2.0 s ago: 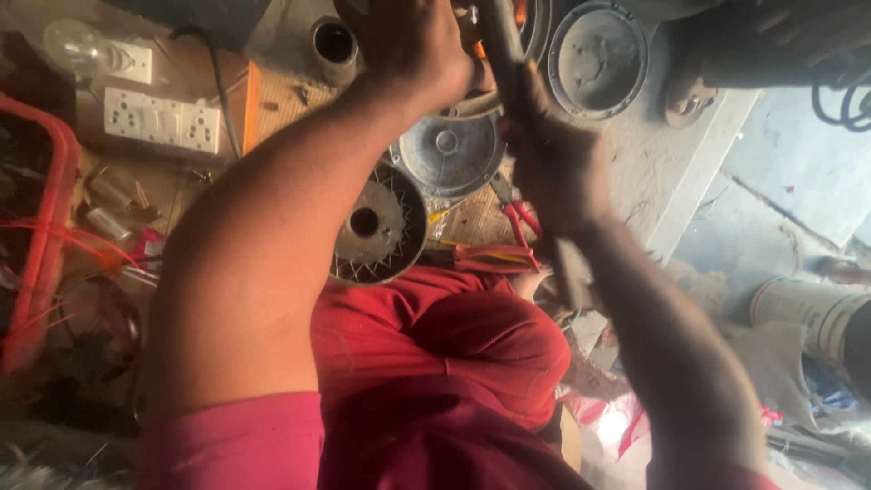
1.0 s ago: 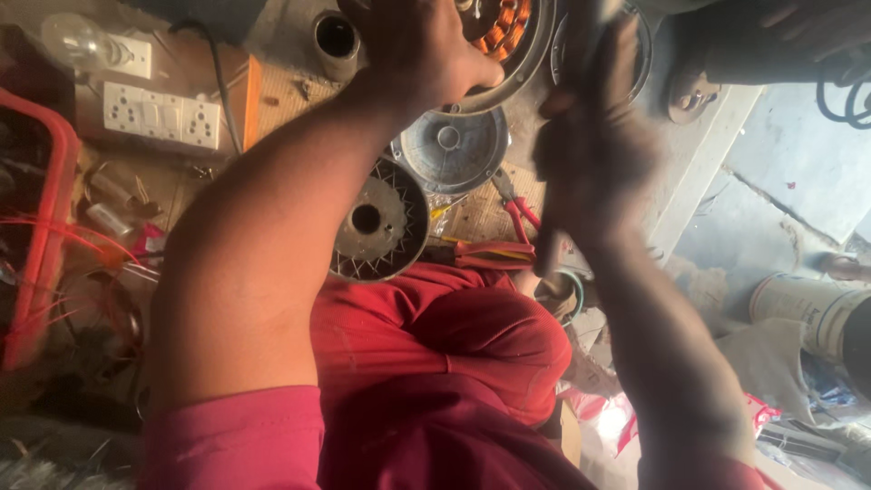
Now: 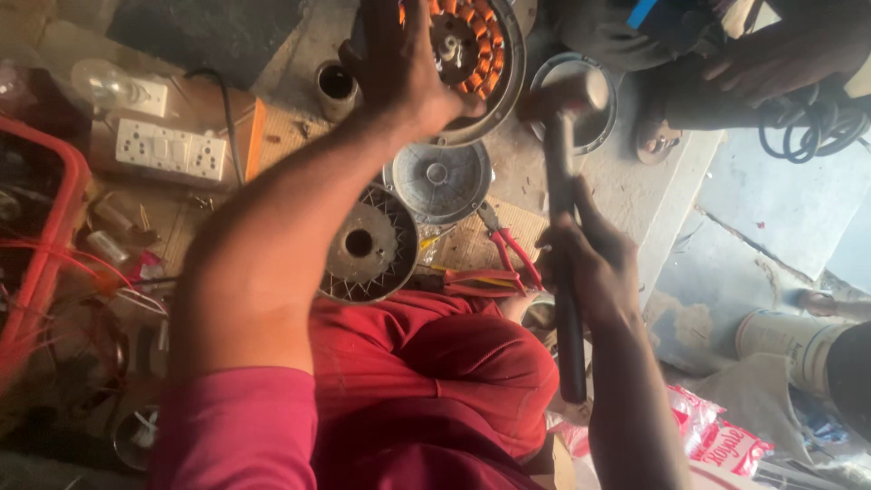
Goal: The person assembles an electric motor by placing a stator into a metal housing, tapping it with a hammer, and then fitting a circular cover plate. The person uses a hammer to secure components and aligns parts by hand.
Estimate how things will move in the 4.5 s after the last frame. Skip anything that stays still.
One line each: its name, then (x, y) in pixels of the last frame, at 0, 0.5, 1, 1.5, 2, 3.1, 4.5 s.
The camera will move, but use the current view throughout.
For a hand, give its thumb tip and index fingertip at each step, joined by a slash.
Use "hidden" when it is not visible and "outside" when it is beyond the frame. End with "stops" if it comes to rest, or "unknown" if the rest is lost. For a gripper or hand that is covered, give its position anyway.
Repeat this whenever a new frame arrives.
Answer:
hammer: (565, 225) (558, 271) (530, 231) (509, 249) (507, 245) (501, 249) (516, 250)
left hand: (474, 111)/outside (135, 186)/(139, 203) (199, 316)/(199, 315) (233, 237)/(214, 235) (284, 122)/(280, 94) (306, 71)/(297, 88) (442, 73)/(429, 50)
right hand: (565, 220)/(576, 183) (550, 283)/(546, 267) (527, 247)/(529, 234) (506, 269)/(512, 257) (498, 262)/(515, 241) (496, 267)/(523, 242) (515, 255)/(511, 245)

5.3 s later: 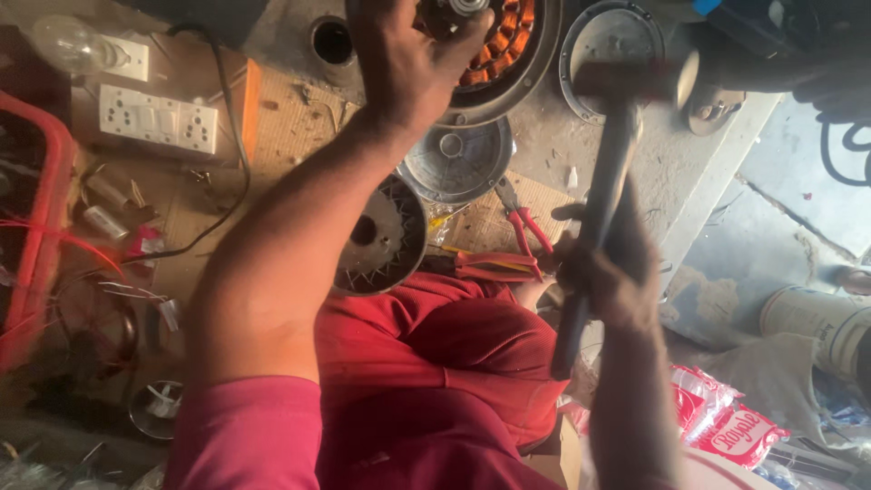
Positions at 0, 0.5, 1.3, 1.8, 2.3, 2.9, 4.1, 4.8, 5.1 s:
hammer: (599, 204) (517, 152) (507, 146) (518, 142) (616, 267) (544, 232) (551, 240) stops
green metal rotor ring: (568, 311) (568, 311) (568, 311) (568, 311) (568, 311) hidden (605, 345) (664, 369) (545, 257)
small steel bearing: (467, 4) (469, 7) (471, 9) (466, 11) hidden hidden (484, 11) stops
left hand: (491, 14)/outside (487, 26)/outside (484, 30)/outside (477, 38)/(443, 3) (398, 26)/(376, 14) (409, 228)/(347, 173) (406, 217)/(375, 181) (655, 368)/(658, 371) (498, 256)/(492, 262)
right hand: (579, 235)/(607, 178) (532, 147)/(563, 71) (545, 141)/(594, 62) (521, 134)/(547, 65) (605, 248)/(634, 195) (527, 232)/(547, 208) (594, 358)/(616, 345) (682, 355)/(699, 330) (598, 309)/(581, 256)

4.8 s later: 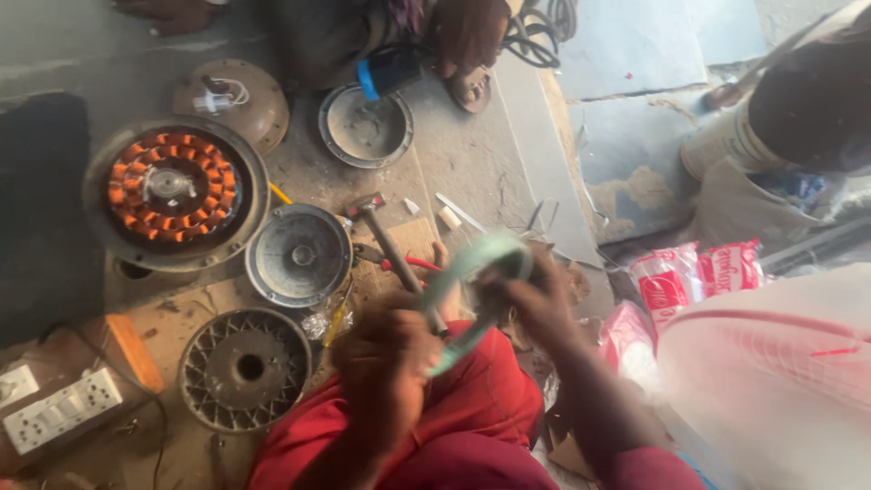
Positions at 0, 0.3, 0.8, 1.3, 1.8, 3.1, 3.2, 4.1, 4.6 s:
green metal rotor ring: (470, 302) (294, 316) (160, 219) (132, 226) (153, 226) (181, 194) stops
cream and maroon cover plate with grey inside: (299, 255) (299, 255) (299, 255) (299, 255) (299, 255) (299, 255) (299, 255) (341, 279) (288, 364)
left hand: (410, 321)/(422, 319) (257, 344)/(261, 350) (111, 269)/(111, 262) (80, 255)/(83, 281) (113, 259)/(109, 280) (152, 324)/(121, 323) (230, 338)/(175, 331) (296, 362)/(234, 320) (216, 413)/(224, 373)
right hand: (496, 276)/(494, 248) (373, 311)/(357, 281) (263, 177)/(253, 161) (212, 180)/(216, 176) (215, 185)/(217, 179) (321, 247)/(327, 226) (339, 276)/(333, 259) (398, 280)/(381, 257) (405, 350)/(394, 334)

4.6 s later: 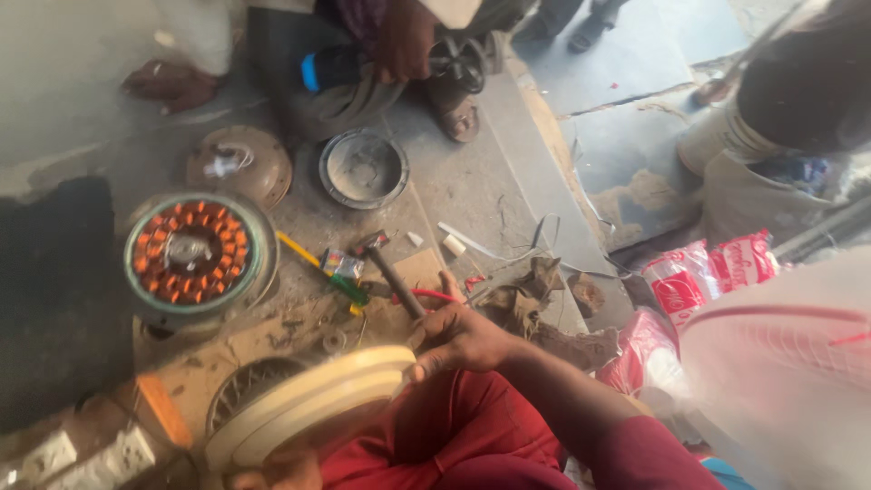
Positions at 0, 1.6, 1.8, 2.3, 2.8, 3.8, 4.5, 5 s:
cream and maroon cover plate with grey inside: (313, 406) (345, 411) (376, 359) (331, 416) (270, 347) (146, 284) stops
left hand: (249, 464)/(252, 424) (222, 337)/(232, 324) (268, 403)/(284, 375) (245, 441)/(238, 420) (250, 414)/(247, 397) (131, 302)/(133, 306) (135, 301)/(143, 315) (228, 258)/(117, 248)
right hand: (423, 377)/(410, 363) (483, 343)/(471, 331) (462, 329)/(452, 317) (406, 366)/(403, 361) (353, 284)/(343, 282) (244, 226)/(249, 224) (241, 226)/(244, 227) (266, 244)/(252, 228)

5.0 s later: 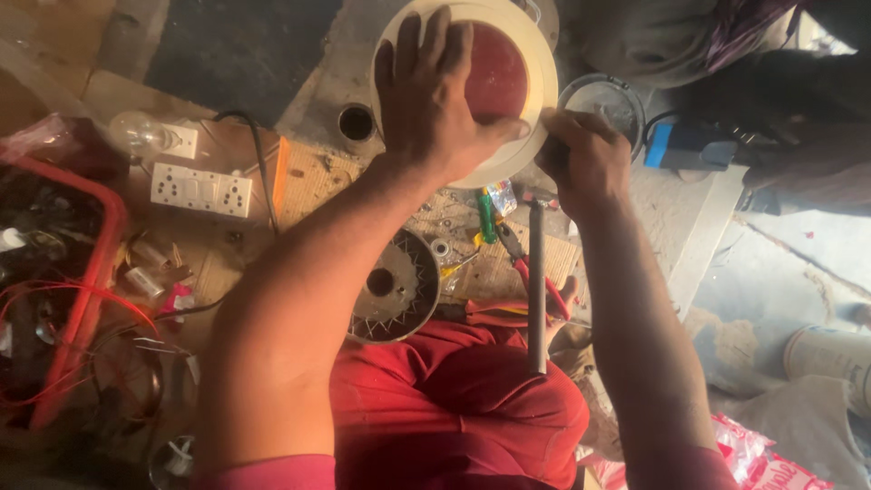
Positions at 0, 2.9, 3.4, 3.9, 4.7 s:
hammer: (536, 279) (538, 165) (551, 183) (599, 211) (563, 283)
cream and maroon cover plate with grey inside: (467, 84) (466, 89) (453, 86) (456, 77) (484, 120)
left hand: (515, 127)/(458, 21) (501, 111)/(446, 28) (492, 127)/(440, 21) (494, 135)/outside (409, 89)/(416, 74)
right hand: (540, 143)/(544, 116) (523, 127)/(533, 70) (553, 132)/(548, 90) (599, 200)/(609, 159) (584, 110)/(546, 101)

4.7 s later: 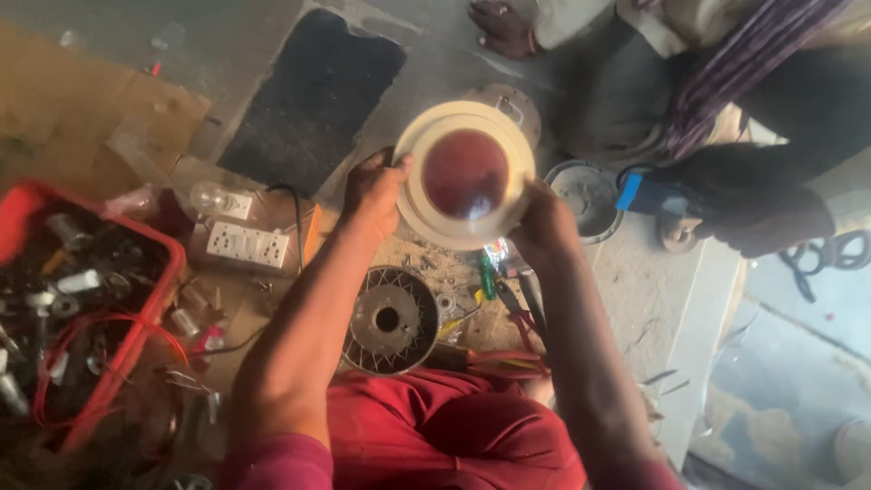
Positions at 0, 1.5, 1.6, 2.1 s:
left hand: (408, 151)/(414, 142) (373, 345)/(370, 296) (371, 345)/(370, 297) (367, 347)/(368, 304)
right hand: (538, 167)/(511, 162) (400, 338)/(448, 279) (408, 363)/(430, 289) (408, 353)/(450, 281)

